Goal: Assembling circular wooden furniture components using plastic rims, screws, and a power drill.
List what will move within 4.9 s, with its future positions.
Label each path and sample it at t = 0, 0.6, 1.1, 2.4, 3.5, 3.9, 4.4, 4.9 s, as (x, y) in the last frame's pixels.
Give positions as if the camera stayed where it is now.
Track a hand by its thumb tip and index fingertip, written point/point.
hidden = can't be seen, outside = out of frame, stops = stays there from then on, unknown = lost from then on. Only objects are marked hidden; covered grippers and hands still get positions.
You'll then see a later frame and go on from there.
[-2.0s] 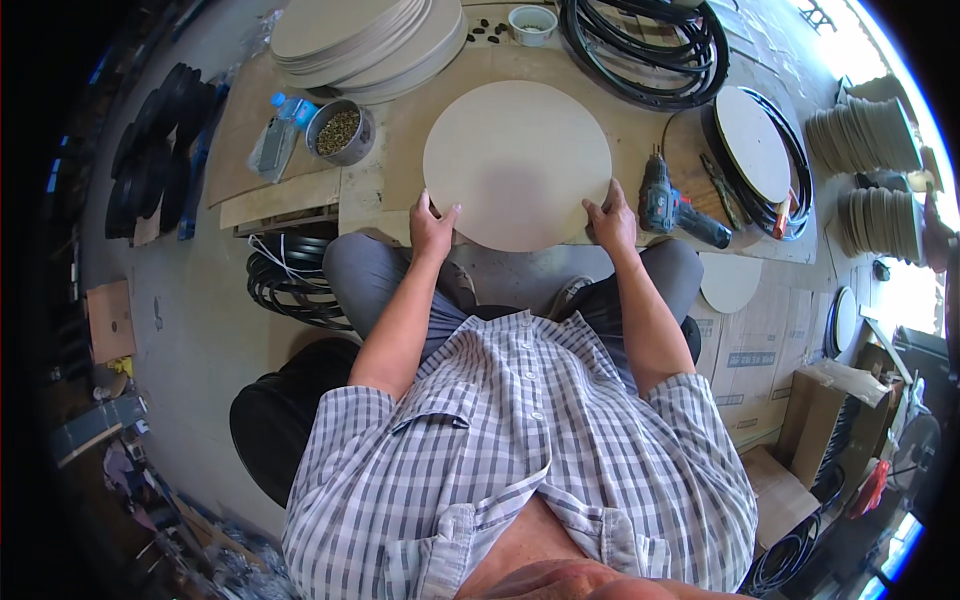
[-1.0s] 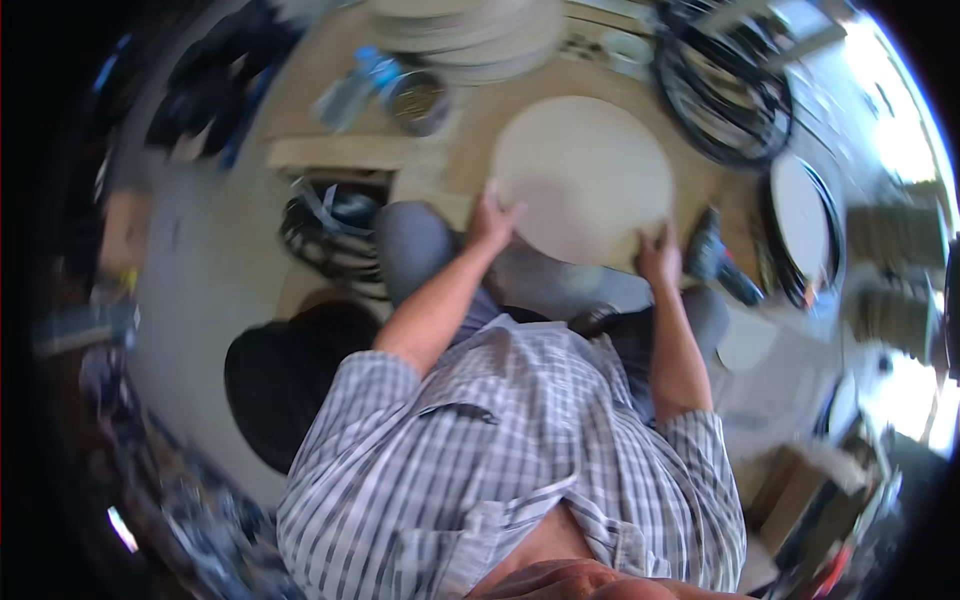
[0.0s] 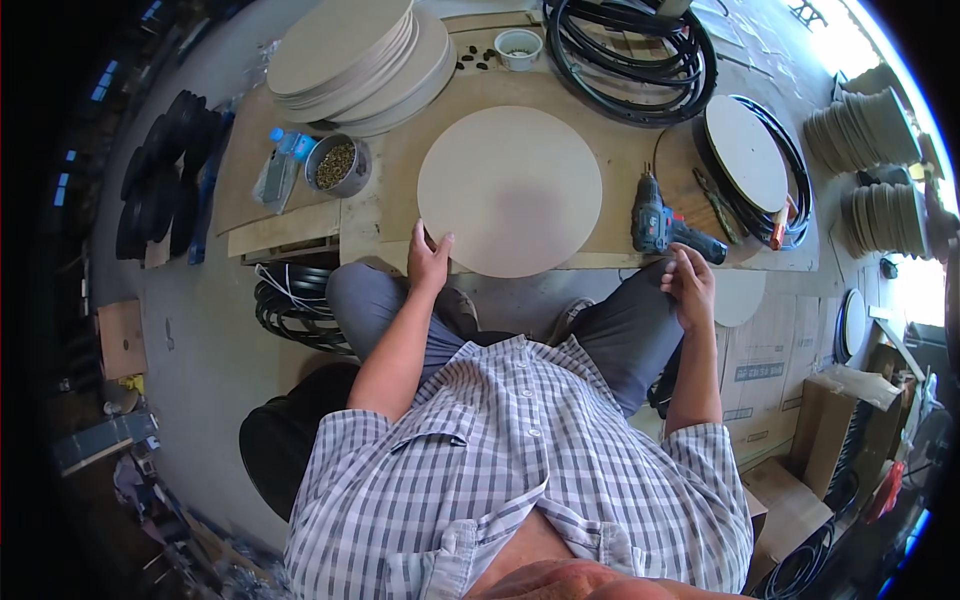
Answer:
black plastic rim: hidden hidden hidden (673, 559) (551, 239) (488, 196) (499, 179) (494, 174)
left hand: (449, 236)/(419, 221) (450, 235)/(418, 221) (437, 225)/(412, 213) (375, 150)/(369, 162) (461, 190)/(463, 199) (382, 178)/(393, 179) (402, 180)/(408, 182) (414, 168)/(406, 165)
right hand: (681, 252)/(671, 246) (679, 250)/(672, 243) (671, 291)/(665, 281) (661, 551)/(659, 563) (568, 342)/(584, 330) (530, 306)/(539, 286) (597, 142)/(592, 147) (579, 148)/(588, 152)

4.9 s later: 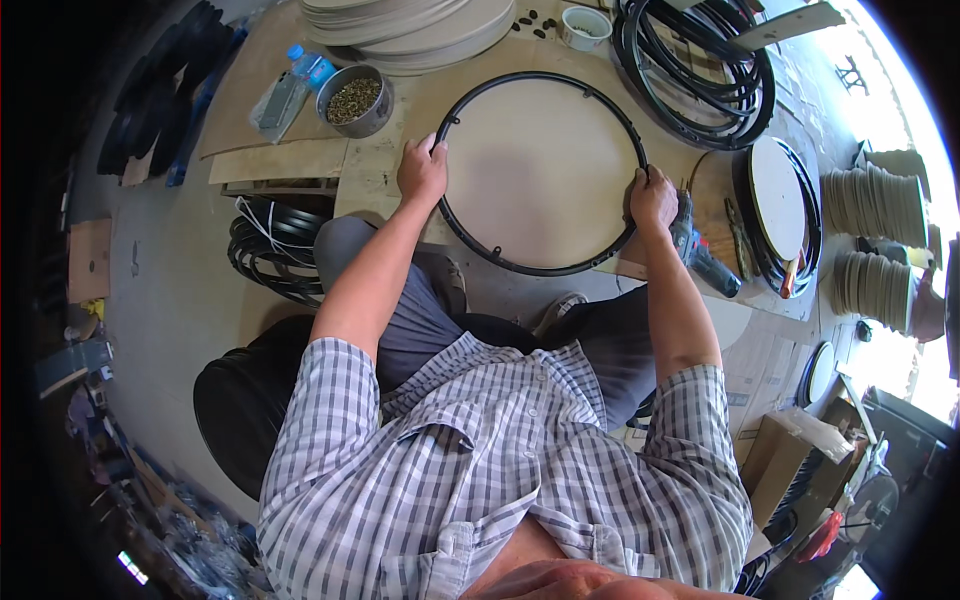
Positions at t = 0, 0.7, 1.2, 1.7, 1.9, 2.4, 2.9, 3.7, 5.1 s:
black plastic rim: (538, 172) (540, 172) (536, 175) (539, 178) (538, 184) (540, 180) (537, 186) (637, 187) (631, 577)
left hand: (444, 143)/(433, 135) (444, 139)/(432, 136) (443, 142)/(431, 139) (442, 142)/(433, 136) (443, 145)/(433, 138) (446, 158)/(428, 146) (462, 178)/(424, 158) (515, 162)/(492, 132) (590, 143)/(590, 134)
right hand: (640, 170)/(646, 175) (641, 167)/(644, 170) (640, 168)/(645, 167) (640, 167)/(643, 167) (642, 171)/(645, 172) (634, 179)/(647, 181) (619, 195)/(650, 192) (724, 251)/(710, 245) (624, 577)/(624, 581)

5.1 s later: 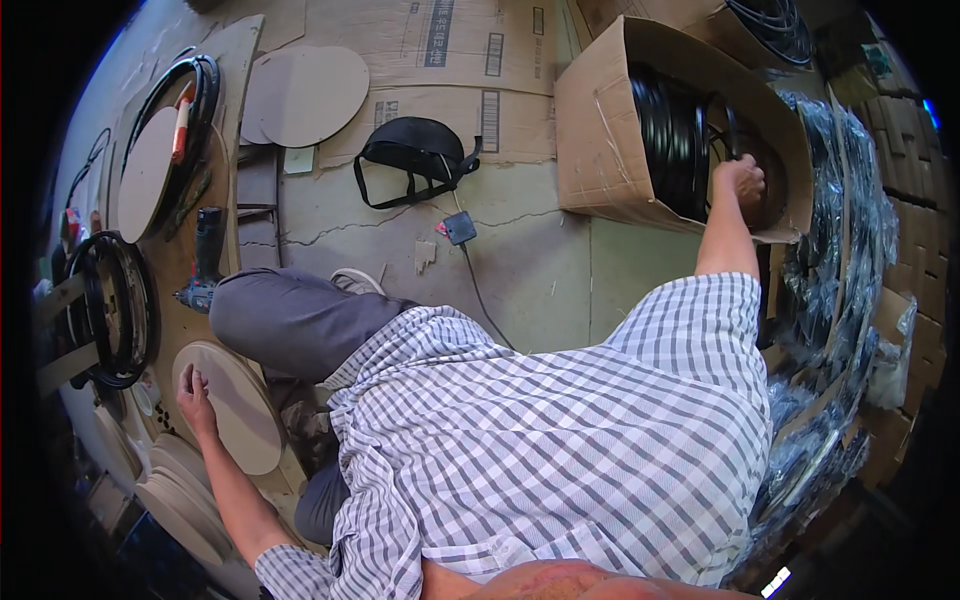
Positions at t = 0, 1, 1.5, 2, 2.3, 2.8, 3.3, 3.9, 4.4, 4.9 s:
black plastic rim: hidden (718, 64) hidden (181, 429) (223, 419) (225, 399) stops
left hand: (195, 372)/(192, 363) (204, 386)/(203, 378) (182, 365)/(186, 341) (216, 487)/(208, 462) (252, 482)/(260, 474) (248, 463)/(253, 461) (249, 466)/(253, 464) (255, 468)/(257, 467) (252, 466)/(253, 467) (259, 459)/(261, 461)
right hand: (730, 158)/(737, 156) (768, 69)/(770, 80) unknown

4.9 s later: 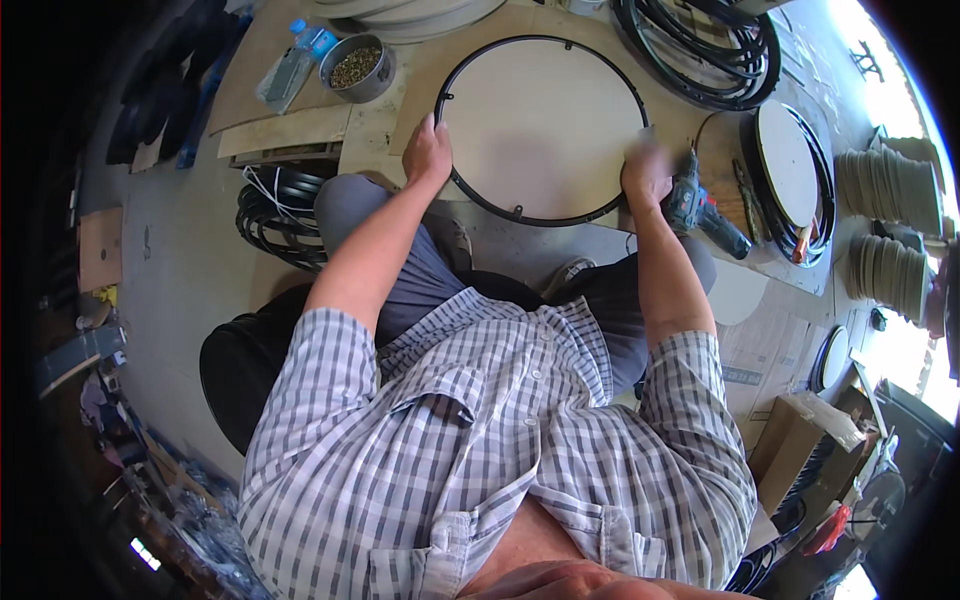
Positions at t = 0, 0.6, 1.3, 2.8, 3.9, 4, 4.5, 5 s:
round wooden disc: (542, 129) (547, 120) (537, 134) (561, 137) (549, 139) (546, 139) (550, 135) (545, 128)
black plastic rim: (542, 129) (547, 120) (538, 135) (564, 139) (549, 139) (546, 139) (550, 135) (545, 128)
left hand: (448, 124)/(436, 118) (447, 106)/(438, 96) (449, 108)/(432, 89) (480, 121)/(451, 102) (466, 163)/(454, 168) (464, 162)/(453, 168) (466, 163)/(453, 172) (460, 155)/(446, 161)
right hand: (646, 143)/(652, 155) (639, 161)/(646, 174) (641, 141)/(658, 142) (671, 148)/(677, 156) (627, 162)/(654, 165) (609, 189)/(634, 193) (596, 207)/(613, 211) (650, 219)/(658, 218)

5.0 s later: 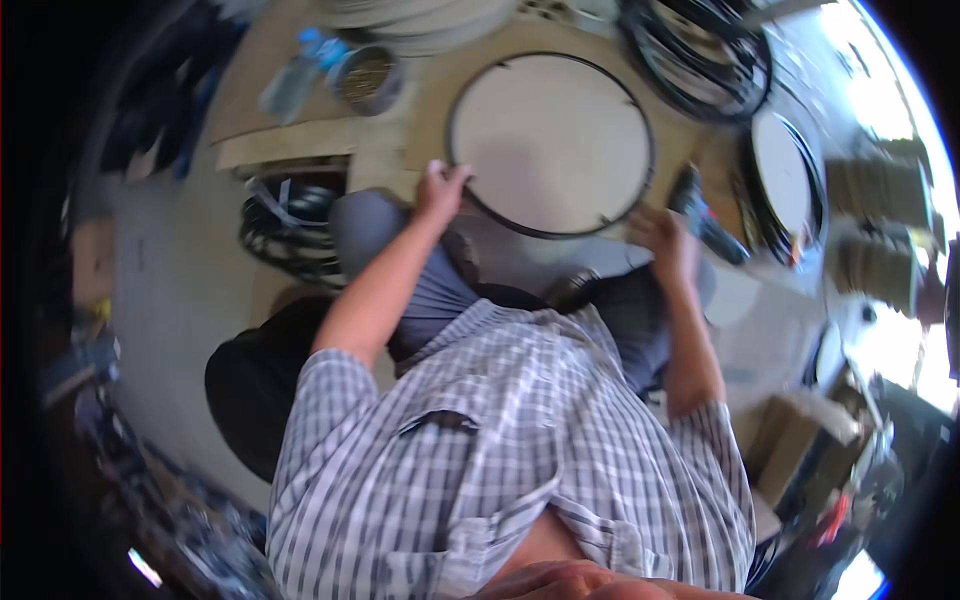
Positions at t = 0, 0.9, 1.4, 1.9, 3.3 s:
teal cordless drill: (698, 214) (698, 214) (691, 221) (621, 281) (652, 266)
small brass screws: hidden hidden (358, 73) (511, 188) (508, 176)
left hand: (470, 169)/(455, 175) (371, 70)/(371, 76) (353, 60)/(360, 62) (501, 175)/(510, 180) (504, 165)/(516, 164)
right hand: (648, 227)/(656, 226) (714, 238)/(716, 214) (703, 248)/(716, 211) (598, 303)/(604, 284) (642, 294)/(646, 284)

